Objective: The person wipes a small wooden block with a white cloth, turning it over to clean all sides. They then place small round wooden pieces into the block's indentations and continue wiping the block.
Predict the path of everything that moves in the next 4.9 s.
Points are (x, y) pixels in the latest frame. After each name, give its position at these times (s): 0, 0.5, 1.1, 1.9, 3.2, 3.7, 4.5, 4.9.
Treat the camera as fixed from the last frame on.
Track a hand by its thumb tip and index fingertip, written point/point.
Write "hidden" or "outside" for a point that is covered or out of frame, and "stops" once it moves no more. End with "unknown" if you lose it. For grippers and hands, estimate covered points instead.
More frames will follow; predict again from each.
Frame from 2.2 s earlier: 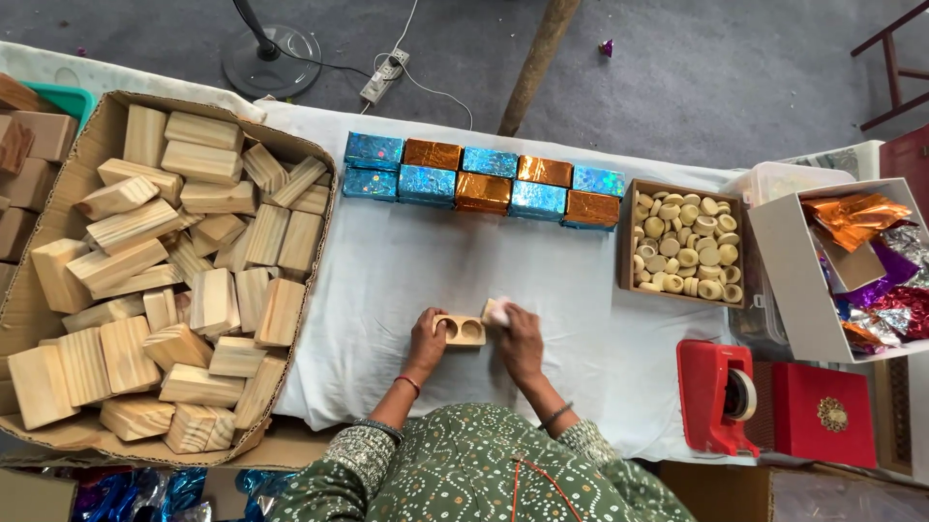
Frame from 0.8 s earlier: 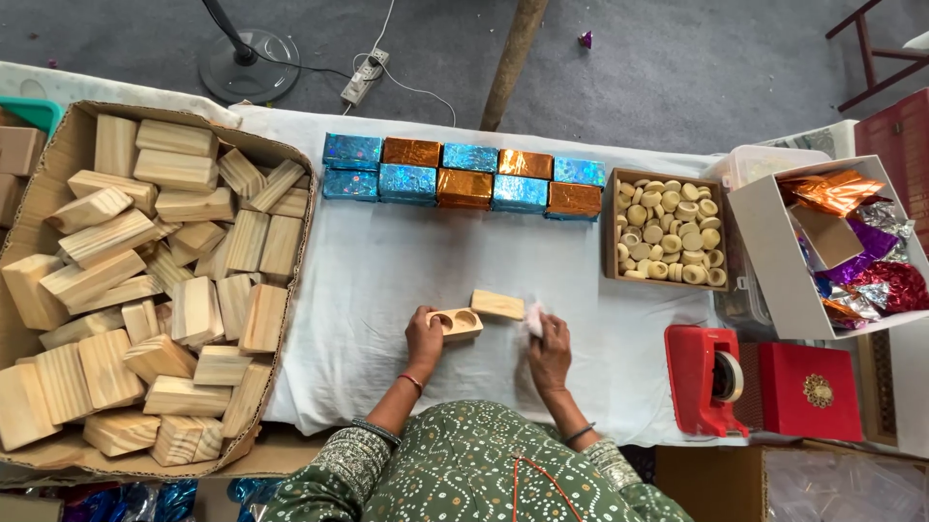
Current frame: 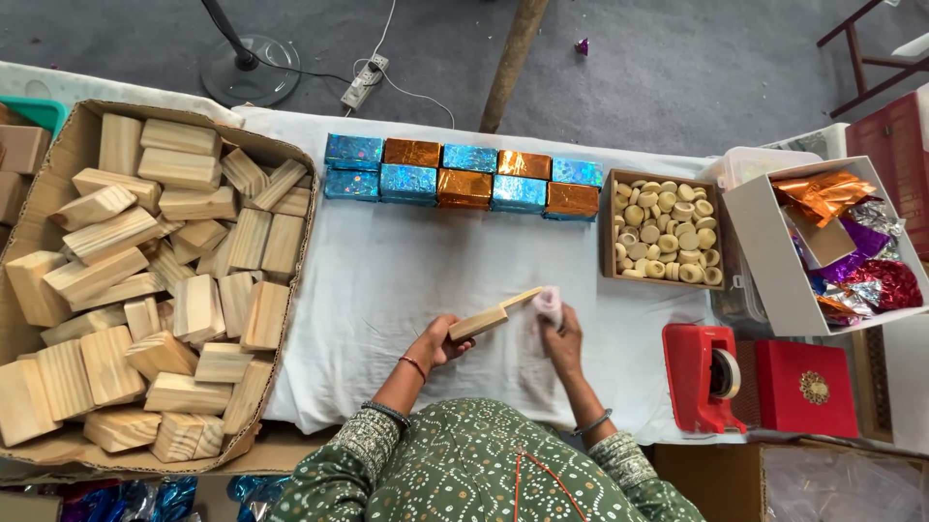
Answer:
wooden block with two round hollows and swivel lid: (478, 323) (452, 294) (456, 299) (465, 296) (461, 300) (463, 301) (492, 304) (479, 307)
small white wiping cloth: (547, 304) (501, 280) (513, 266) (447, 309) (453, 310) (456, 320) (453, 320) (519, 318)
left hand: (461, 317)/(475, 330) (462, 323)/(429, 293) (453, 328)/(438, 298) (448, 329)/(437, 305) (452, 329)/(434, 305) (445, 329)/(438, 303) (469, 318)/(452, 279) (476, 320)/(453, 274)
right hand: (542, 316)/(548, 300) (503, 298)/(509, 270) (513, 281)/(518, 261) (452, 332)/(434, 319) (461, 330)/(443, 320) (466, 334)/(447, 318) (464, 331)/(452, 311) (519, 316)/(513, 298)

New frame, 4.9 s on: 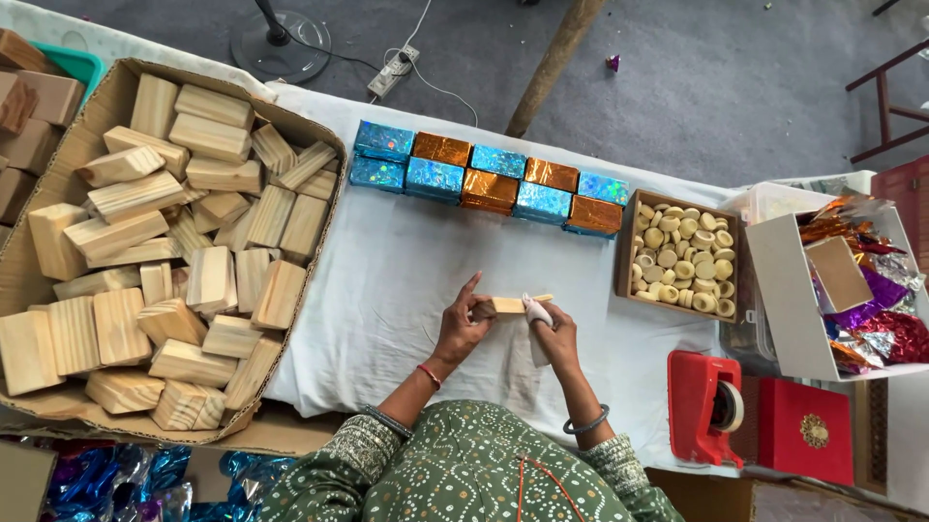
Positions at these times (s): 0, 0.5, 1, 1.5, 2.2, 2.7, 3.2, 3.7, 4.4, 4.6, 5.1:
wooden block with two round hollows and swivel lid: (501, 306) (503, 312) (498, 315) (491, 310) (481, 317) (502, 309) (491, 311) (481, 307) (505, 362) (508, 363) (520, 340)
small white wiping cloth: (537, 322) (542, 310) (522, 321) (535, 311) (515, 309) (539, 322) (498, 316) (492, 315) (523, 341) (526, 349) (537, 360)
left hand: (496, 319)/(479, 271) (507, 324)/(503, 273) (504, 326)/(504, 277) (472, 322)/(482, 282) (458, 312)/(466, 308) (473, 316)/(483, 304) (444, 316)/(433, 291) (452, 320)/(450, 301) (510, 309)/(534, 333) (513, 313)/(532, 337) (535, 347)/(513, 299)
right hand: (537, 320)/(532, 302) (536, 308)/(542, 293) (526, 321)/(522, 300) (536, 319)/(538, 302) (517, 333)/(506, 303) (538, 333)/(541, 313) (505, 337)/(499, 310) (477, 320)/(490, 313) (522, 361)/(526, 338) (533, 359)/(530, 344) (530, 339)/(517, 336)

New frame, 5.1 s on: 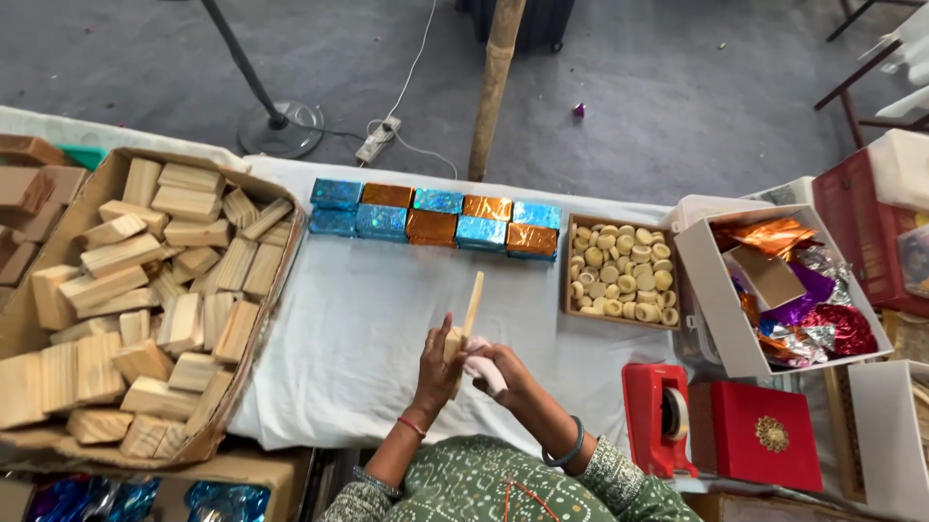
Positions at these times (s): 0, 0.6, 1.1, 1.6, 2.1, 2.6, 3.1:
wooden block with two round hollows and swivel lid: (454, 348) (436, 364) (437, 369) (448, 357) (433, 326) (436, 333) (446, 321)
small white wiping cloth: (485, 371) (479, 342) (475, 345) (473, 330) (467, 347) (479, 367) (522, 359)
left hand: (466, 353)/(448, 311) (432, 326)/(455, 342) (435, 332)/(451, 354) (436, 323)/(452, 342) (416, 311)/(425, 320) (424, 324)/(424, 327) (434, 361)/(426, 351)
right hand: (477, 351)/(465, 350) (476, 340)/(461, 321) (461, 325)/(449, 322) (467, 347)/(468, 322) (461, 349)/(462, 330) (470, 368)/(472, 355) (509, 374)/(518, 353)

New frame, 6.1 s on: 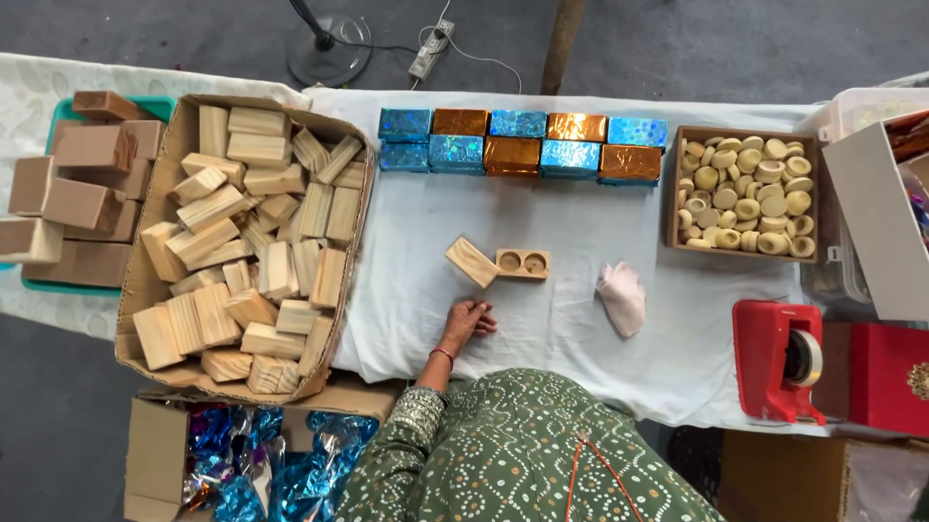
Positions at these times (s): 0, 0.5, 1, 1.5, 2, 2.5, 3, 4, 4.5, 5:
small white wiping cloth: (621, 297) (621, 297) (621, 297) (621, 297) (621, 297) (621, 297) (592, 285) (529, 304) (536, 306) (511, 301)
small round wooden cup: hidden hidden hidden hidden hidden (554, 274) (527, 282) (525, 289) (530, 285) (522, 278)
left hand: (484, 302)/(492, 307) (485, 298)/(492, 304) (485, 294)/(490, 300) (470, 309)/(476, 313) (469, 312)/(475, 317) (553, 285)/(560, 279) (520, 279)/(537, 277) (528, 285)/(541, 305) (528, 287)/(542, 291) (518, 278)/(536, 280)

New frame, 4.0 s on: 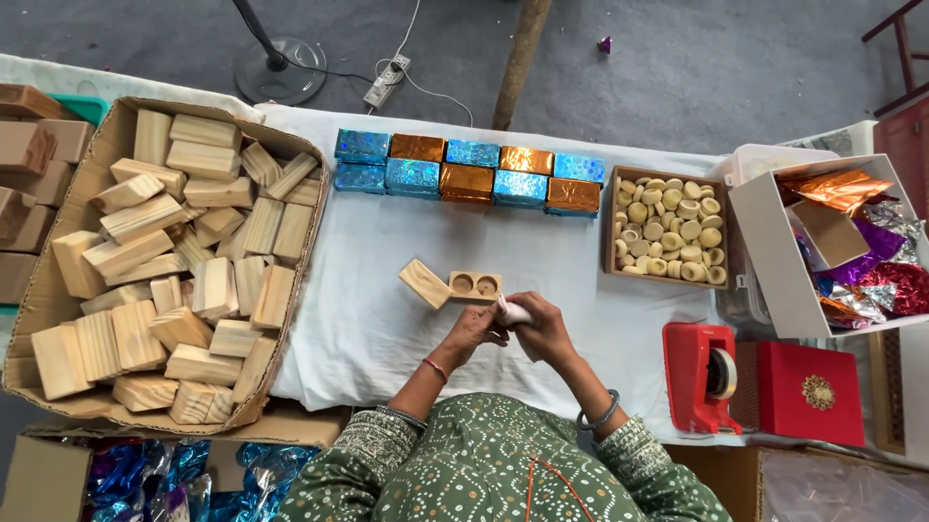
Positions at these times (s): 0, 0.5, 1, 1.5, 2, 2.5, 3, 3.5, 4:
small white wiping cloth: (514, 312) (517, 315) (499, 307) (493, 316) (506, 311) (526, 305) (510, 330) (500, 315) (503, 301)
left hand: (497, 302)/(509, 323) (500, 302)/(511, 307) (489, 293)/(505, 297) (495, 298)/(501, 307) (497, 300)/(508, 314) (485, 295)/(498, 292) (497, 311)/(502, 291) (491, 301)/(503, 288) (498, 304)/(509, 296)
right hand: (518, 325)/(506, 300) (513, 315)/(512, 305) (501, 319)/(500, 299) (503, 325)/(495, 310) (509, 316)/(503, 292) (528, 305)/(531, 285) (507, 322)/(503, 308) (505, 316)/(499, 298) (509, 310)/(504, 284)

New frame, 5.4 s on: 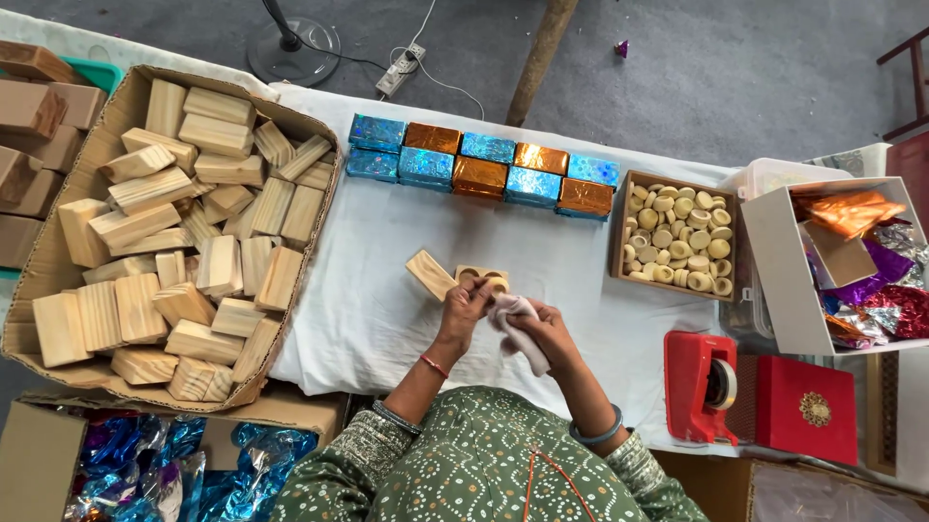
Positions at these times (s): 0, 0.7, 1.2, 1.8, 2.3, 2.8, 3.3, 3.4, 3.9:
small white wiping cloth: (517, 322) (521, 320) (526, 317) (505, 305) (522, 314) (517, 302) (519, 307) (506, 305) (523, 316)
small round wooden cup: (495, 286) (509, 292) (511, 298) (495, 292) stops
left hand: (496, 286)/(502, 280) (506, 302)/(506, 296) (506, 302)/(509, 301) (488, 288)/(488, 290) (488, 285)/(489, 287) (499, 301)/(501, 301) (480, 289)/(483, 291) (482, 291)/(484, 291) (488, 286)/(491, 289)
right hand: (511, 314)/(500, 305) (512, 306)/(510, 296) (518, 305)/(520, 291) (507, 317)/(507, 295) (515, 308)/(513, 297) (514, 307)/(512, 286) (515, 312)/(515, 292) (507, 314)/(504, 292) (519, 303)/(513, 290)

